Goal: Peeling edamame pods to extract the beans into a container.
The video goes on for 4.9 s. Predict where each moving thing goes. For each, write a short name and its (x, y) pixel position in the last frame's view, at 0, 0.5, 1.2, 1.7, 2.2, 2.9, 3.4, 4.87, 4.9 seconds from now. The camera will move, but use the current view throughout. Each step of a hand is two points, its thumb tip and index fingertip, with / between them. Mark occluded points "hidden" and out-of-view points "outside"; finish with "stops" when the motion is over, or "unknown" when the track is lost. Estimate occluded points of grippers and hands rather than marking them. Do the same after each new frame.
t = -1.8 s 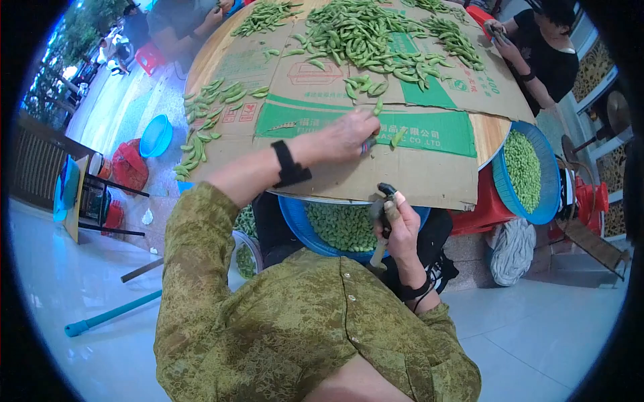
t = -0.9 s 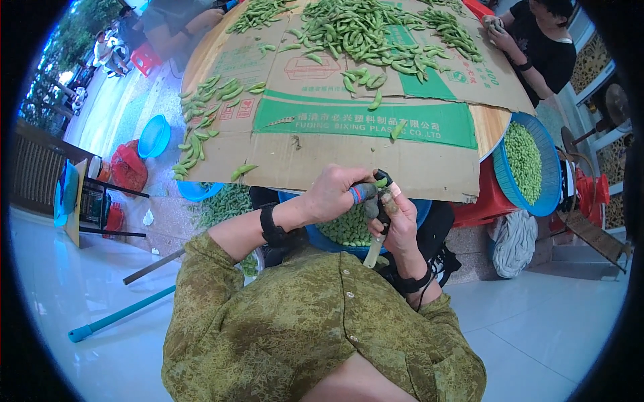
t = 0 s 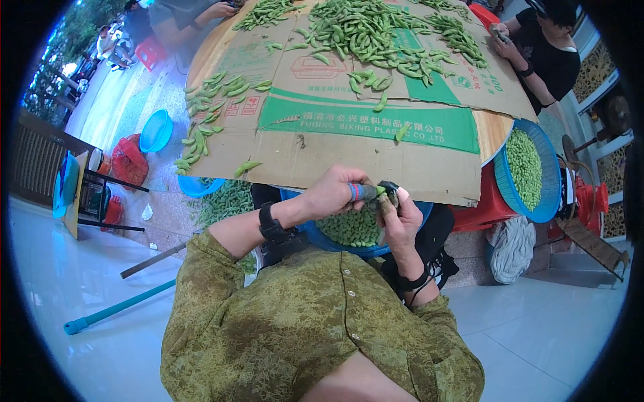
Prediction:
small knife with cream handle: (384, 226) (390, 211) (389, 238) (381, 242) (380, 210) (379, 204) (379, 231) (372, 243) (372, 243)
green edamame pod: (402, 132) (402, 132) (401, 181) (380, 185) (366, 191) hidden hidden hidden hidden
green edamame pod: (381, 104) (381, 104) (381, 104) (381, 104) (381, 104) (381, 104) (383, 86) (368, 191) (368, 191)
left hand: (368, 189)/(370, 198) (367, 159)/(374, 155) (388, 182)/(390, 179) (369, 191)/(373, 188) (362, 178)/(365, 187) (257, 218)/(260, 208) (372, 108)/(384, 106) (356, 198)/(362, 192) (357, 198)/(363, 192)
right hand: (376, 201)/(381, 186) (381, 204)/(384, 185) (405, 193)/(394, 187) (384, 198)/(380, 176) (374, 203)/(373, 179) (368, 202)/(371, 186) (379, 202)/(374, 184) (373, 202)/(365, 180) (374, 202)/(365, 181)

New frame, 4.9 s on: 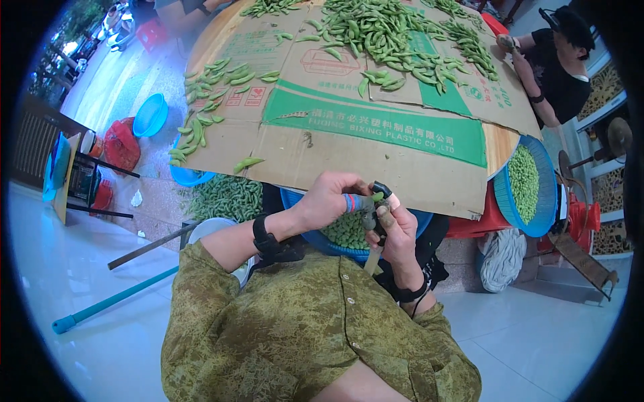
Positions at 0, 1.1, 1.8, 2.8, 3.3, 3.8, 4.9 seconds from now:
small knife with cream handle: (376, 251) (378, 258) (389, 220) (378, 247) (378, 224) (379, 219) (408, 261)
green edamame pod: (376, 197) (378, 200) (370, 213) (369, 222) (337, 218) (305, 212) hidden
left hand: (363, 203)/(370, 198) (366, 205)/(372, 196) (352, 213)/(361, 207) (346, 221)/(362, 211) (344, 222)/(359, 209) (290, 219)/(296, 207) (300, 232)/(303, 233)
right hand: (381, 209)/(373, 186) (384, 207)/(374, 189) (379, 218)/(385, 205) (373, 216)/(373, 218) (362, 223)/(370, 214) (373, 213)/(378, 202) (360, 254)/(367, 250)

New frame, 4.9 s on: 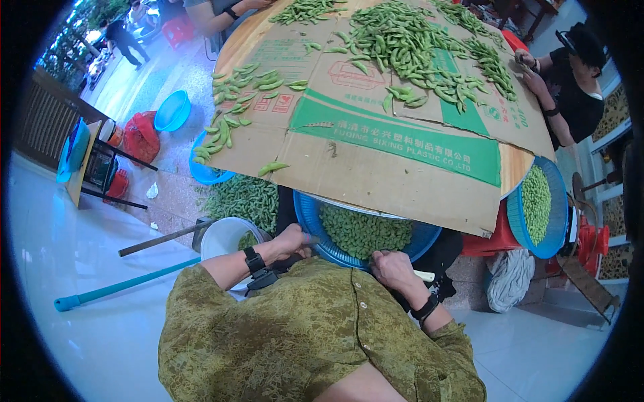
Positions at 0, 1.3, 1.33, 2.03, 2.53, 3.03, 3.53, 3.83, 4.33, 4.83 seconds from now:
small knife with cream handle: (419, 274) (428, 249) (433, 246) (439, 241) (441, 242) (440, 240) (439, 242) (439, 242) (396, 272) (389, 274)
bunch of green edamame pods: hidden (415, 79) (415, 79) (405, 121) (386, 120) (390, 114) stops
left hand: (317, 238)/(319, 240) (432, 83)/(424, 67) (430, 84)/(424, 68) (461, 98)/(459, 83) (390, 71)/(390, 66) (369, 84)/(375, 81) (315, 57)/(319, 55) (360, 90)/(358, 83) (391, 217)/(393, 213) (375, 223)/(382, 221)
right hand: (373, 264)/(380, 261) (436, 214)/(436, 204) (442, 211)/(442, 201) (451, 200)/(451, 193) (454, 202)/(453, 194) (455, 201)/(454, 194) (454, 200)/(453, 194) (456, 202)/(455, 190) (408, 224)/(401, 202) (394, 231)/(382, 208)

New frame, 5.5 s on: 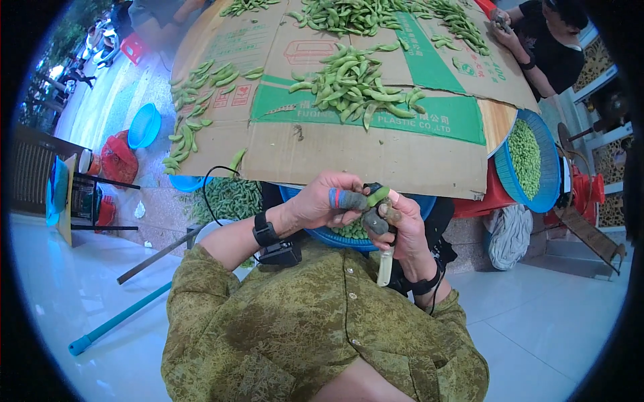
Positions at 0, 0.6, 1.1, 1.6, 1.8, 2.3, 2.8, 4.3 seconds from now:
small knife with cream handle: (386, 259) (388, 258) (386, 254) (390, 208) (384, 211) (381, 221) (375, 216) (380, 248)
green edamame pod: (377, 196) (376, 185) (380, 179) (372, 191) (369, 197) hidden hidden hidden
left hand: (360, 197)/(364, 198) (345, 201)/(366, 178) (365, 193)/(371, 183) (361, 209)/(367, 199) (359, 215)/(365, 202) (237, 226)/(238, 222) (293, 109)/(297, 99) (368, 191)/(371, 184)
right hand: (384, 207)/(367, 193) (386, 193)/(372, 180) (390, 191)/(374, 175) (373, 203)/(387, 176) (371, 207)/(380, 183) (373, 221)/(381, 212) (368, 216)/(372, 208) (382, 202)/(373, 181)

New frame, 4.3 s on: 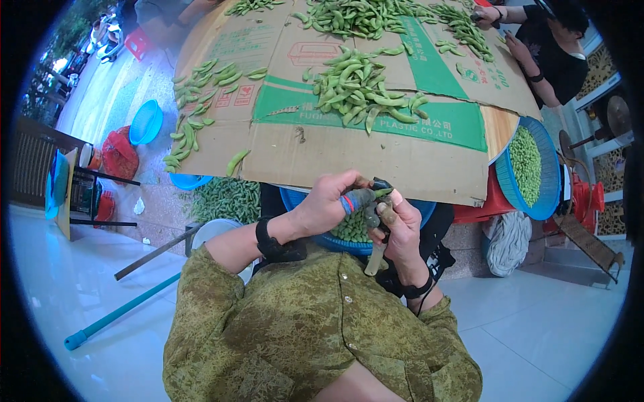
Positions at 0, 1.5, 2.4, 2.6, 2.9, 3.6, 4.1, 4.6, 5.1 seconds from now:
small knife with cream handle: (377, 253) (385, 255) (388, 259) (391, 259) (391, 258) (392, 255) (381, 260) (392, 252) (387, 261)
green edamame pod: (381, 193) (383, 188) (384, 208) (383, 203) (385, 204) (359, 203) hidden hidden hidden
green edamame pod: hidden hidden hidden hidden hidden hidden hidden (406, 152) (395, 185)
left hand: (367, 196)/(370, 189) (372, 191)/(376, 191) (374, 207)/(387, 202) (370, 207)/(387, 201) (375, 205)/(385, 197) (344, 209)/(347, 197) (380, 115)/(382, 107) (388, 157)/(389, 149) (378, 194)/(380, 189)
right hand: (381, 207)/(372, 186) (387, 202)/(374, 191) (385, 224)/(382, 203) (391, 219)/(385, 199) (390, 220)/(386, 198) (404, 208)/(398, 189) (400, 205)/(382, 202) (417, 194)/(400, 184) (409, 201)/(388, 179)

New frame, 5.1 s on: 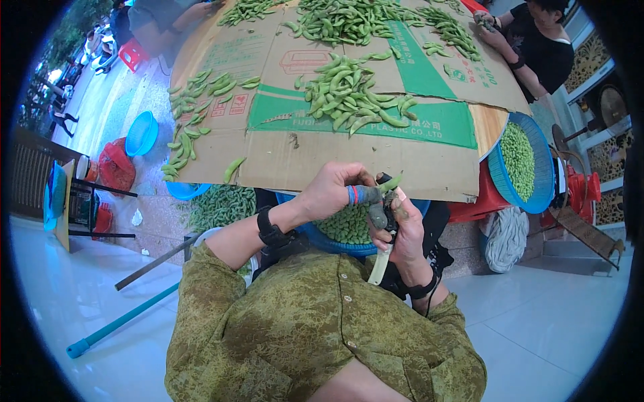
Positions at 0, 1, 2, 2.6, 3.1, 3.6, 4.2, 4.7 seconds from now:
small knife with cream handle: (383, 258) (394, 263) (390, 246) (391, 217) (392, 224) (379, 218) (379, 247) (376, 253)
green edamame pod: (388, 184) (385, 193) (380, 193) (372, 215) (367, 218) hidden hidden hidden
green edamame pod: hidden hidden hidden hidden hidden hidden (360, 158) (368, 183)
left hand: (372, 194)/(374, 189) (358, 202)/(370, 193) (365, 204)/(374, 195) (352, 230)/(364, 217) (357, 232)/(369, 214) (311, 122)/(311, 110) (347, 168)/(351, 161) (356, 193)/(360, 183)
right hand: (402, 199)/(381, 179) (400, 202)/(379, 189) (375, 206)/(385, 178) (382, 215)/(387, 201) (386, 219)/(392, 208) (367, 219)/(372, 209) (387, 191)/(372, 188) (381, 198)/(367, 187)

